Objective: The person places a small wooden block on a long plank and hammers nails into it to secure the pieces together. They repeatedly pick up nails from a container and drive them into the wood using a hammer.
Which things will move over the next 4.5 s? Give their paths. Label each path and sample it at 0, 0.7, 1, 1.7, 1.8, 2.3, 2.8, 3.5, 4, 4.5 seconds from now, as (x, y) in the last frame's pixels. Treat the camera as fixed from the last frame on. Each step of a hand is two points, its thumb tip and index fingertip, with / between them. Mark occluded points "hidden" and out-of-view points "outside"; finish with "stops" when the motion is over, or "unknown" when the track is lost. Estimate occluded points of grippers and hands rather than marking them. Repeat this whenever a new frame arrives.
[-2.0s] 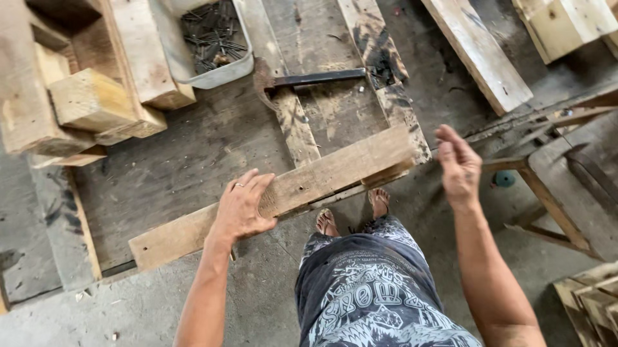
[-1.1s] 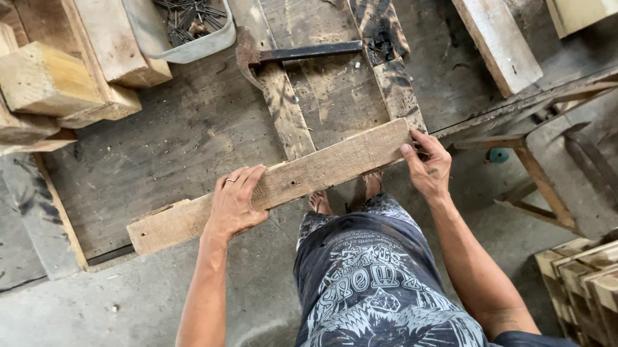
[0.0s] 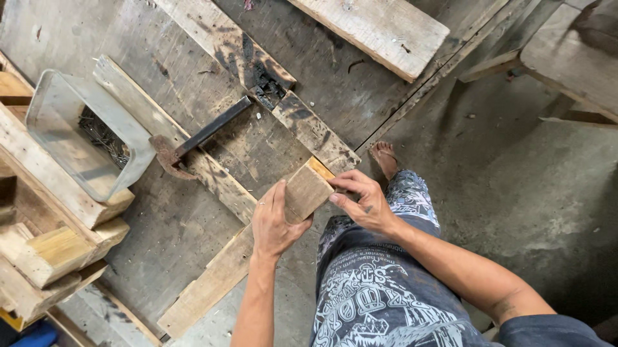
long wooden plank: (246, 247) (242, 257) (243, 257) (248, 248) (247, 247) (227, 255) (232, 259) (217, 268) (214, 252) (214, 252)
claw hammer: (196, 139) (196, 139) (196, 139) (196, 139) (196, 139) (196, 139) (156, 166) (365, 92) (474, 125) (548, 148)
left hand: (308, 218)/(283, 181) (298, 237)/(272, 199) (301, 237)/(275, 199) (322, 225)/(295, 185) (329, 221)/(301, 180) (345, 197)/(314, 158) (358, 200)/(328, 159) (370, 172)/(330, 126) (190, 80)/(185, 72) (183, 78)/(190, 70)
right hand: (333, 198)/(330, 182) (322, 216)/(321, 200) (325, 215)/(324, 200) (362, 190)/(355, 169) (364, 165)/(357, 149) (285, 118)/(261, 95) (264, 107)/(250, 96) (413, 80)/(416, 71) unknown

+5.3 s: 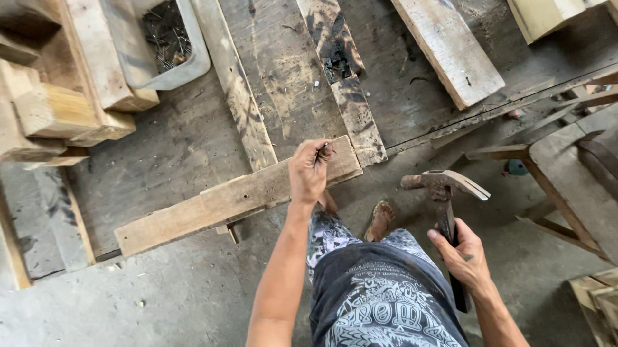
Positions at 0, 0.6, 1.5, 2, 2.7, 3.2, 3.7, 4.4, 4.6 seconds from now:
claw hammer: (446, 222) (439, 211) (419, 175) (372, 168) (368, 153) (446, 195) (437, 210) (401, 191) (402, 193)
bunch of nails: (322, 153) (320, 144) (319, 146) (334, 145) (347, 143) hidden hidden hidden hidden
left hand: (331, 148)/(329, 143) (324, 138)/(322, 133) (324, 140)/(323, 136) (335, 144)/(333, 138) (346, 144)/(346, 136) (320, 191)/(302, 144) (307, 196)/(293, 152) (313, 197)/(299, 150) (316, 198)/(303, 151)
right hand: (430, 233)/(437, 231) (426, 221)/(431, 219) (409, 190)/(417, 180) (397, 178)/(404, 150) (402, 162)/(418, 151) (430, 206)/(431, 207) (413, 223)/(417, 226) (388, 205)/(386, 210) (392, 207)/(391, 209)

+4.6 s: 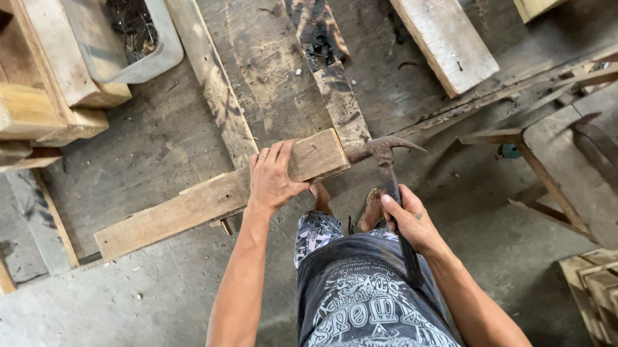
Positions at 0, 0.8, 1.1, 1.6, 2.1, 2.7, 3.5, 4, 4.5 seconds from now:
long wooden plank: (223, 195) (228, 217) (230, 218) (234, 217) (235, 217) (240, 218) (232, 220) (234, 212) (224, 216)
claw hammer: (390, 185) (458, 228) (442, 231) (425, 233) (408, 229) (405, 235) (390, 204) (431, 211) (470, 191)
left hand: (306, 189)/(291, 141) (344, 211)/(327, 165) (343, 217)/(327, 168) (336, 215)/(321, 169) (327, 217)/(308, 168) (310, 223)/(294, 173) (305, 223)/(294, 174) (326, 213)/(312, 163) (352, 204)/(336, 156)
right hand: (383, 196)/(382, 199) (453, 247)/(450, 242) (436, 247)/(434, 245) (418, 243)/(416, 242) (400, 243)/(399, 244) (398, 244)/(400, 248) (382, 217)/(382, 218) (422, 225)/(421, 223) (456, 215)/(469, 200)

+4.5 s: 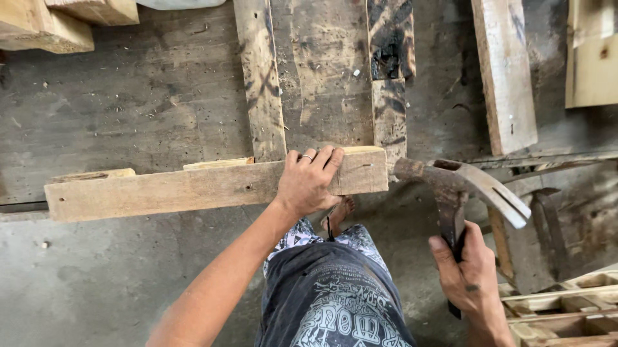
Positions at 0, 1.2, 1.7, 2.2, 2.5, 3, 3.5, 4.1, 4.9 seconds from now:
long wooden plank: (219, 187) (221, 181) (222, 175) (221, 172) (221, 169) stops
claw hammer: (452, 220) (423, 192) (473, 211) (560, 284) (519, 181) (476, 180) (469, 178) (575, 189) (421, 172)
left hand: (337, 202)/(338, 150) (344, 196)/(344, 144) (345, 186)/(347, 137) (349, 185)/(349, 135) (348, 180)/(347, 129) (349, 182)/(350, 131) (353, 182)/(353, 132) (353, 181)/(352, 131) (351, 175)/(352, 123)
right hand: (434, 239)/(447, 227) (412, 213)/(429, 212) (431, 212)/(448, 204) (492, 225)/(516, 221) (468, 213)/(482, 209) (442, 211)/(461, 207) (441, 204)/(457, 200) (506, 211)/(532, 197) (408, 191)/(430, 190)

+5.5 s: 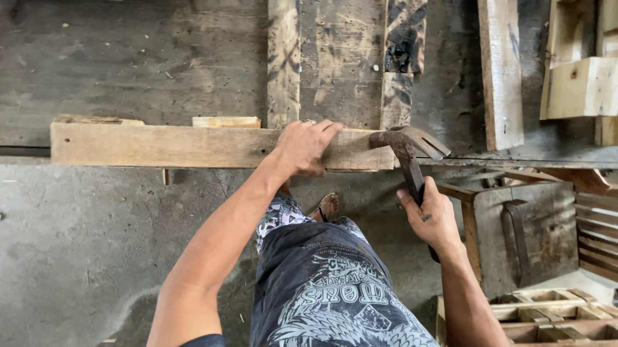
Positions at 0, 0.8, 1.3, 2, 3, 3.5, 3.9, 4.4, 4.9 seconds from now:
long wooden plank: (223, 147) (224, 160) (221, 158) (227, 154) (231, 146) (225, 149) (225, 158) stops
claw hammer: (412, 175) (418, 192) (503, 217) (444, 208) (411, 233) (397, 234) (424, 191) (417, 200) (410, 208)
left hand: (322, 172)/(339, 125) (323, 187)/(336, 143) (315, 185)/(331, 144) (308, 179)/(325, 138) (289, 175)/(307, 131) (290, 179)/(308, 133) (305, 132)/(295, 83) outside outside
right hand: (400, 193)/(421, 197) (404, 209)/(418, 207) (448, 223)/(455, 227) (417, 225)/(429, 228) (388, 245)/(393, 250) (379, 244)/(385, 252) (406, 210)/(410, 208) unknown

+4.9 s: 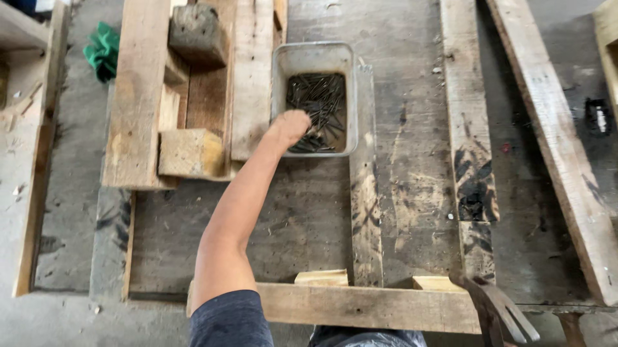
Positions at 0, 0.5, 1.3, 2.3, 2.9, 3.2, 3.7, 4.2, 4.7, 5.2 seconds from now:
long wooden plank: (333, 306) (333, 306) (333, 306) (333, 306) (333, 306) (333, 306) (353, 276) (349, 277) (353, 272) (348, 268)
claw hammer: (492, 313) (432, 247) (388, 207) (348, 283) (345, 291) (340, 281) (344, 209) (345, 215) (350, 210) (355, 212)
bunch of nails: hidden (244, 165) (283, 176) (297, 312) (303, 306) (313, 308) hidden hidden hidden hidden
small wooden block: (226, 262) (226, 262) (226, 262) (226, 262) (226, 262) (226, 262) (226, 262) (238, 257) (235, 262) (236, 264)
left hand: (308, 124)/(309, 126) (251, 166)/(254, 176) (287, 173)/(296, 170) (295, 322)/(298, 299) (296, 307)/(304, 300) (307, 303)/(313, 302) (262, 253)/(251, 207) (283, 261)/(272, 216) (286, 265)/(273, 216) (291, 265)/(277, 218)
right hand: (467, 334)/(482, 322) (431, 275)/(445, 262) (384, 227)/(387, 211) (334, 314)/(341, 303) (325, 322)/(336, 311) (327, 308)/(335, 299) (337, 229)/(354, 219) (338, 234)/(353, 222) (345, 233)/(364, 224) (349, 234)/(368, 228)

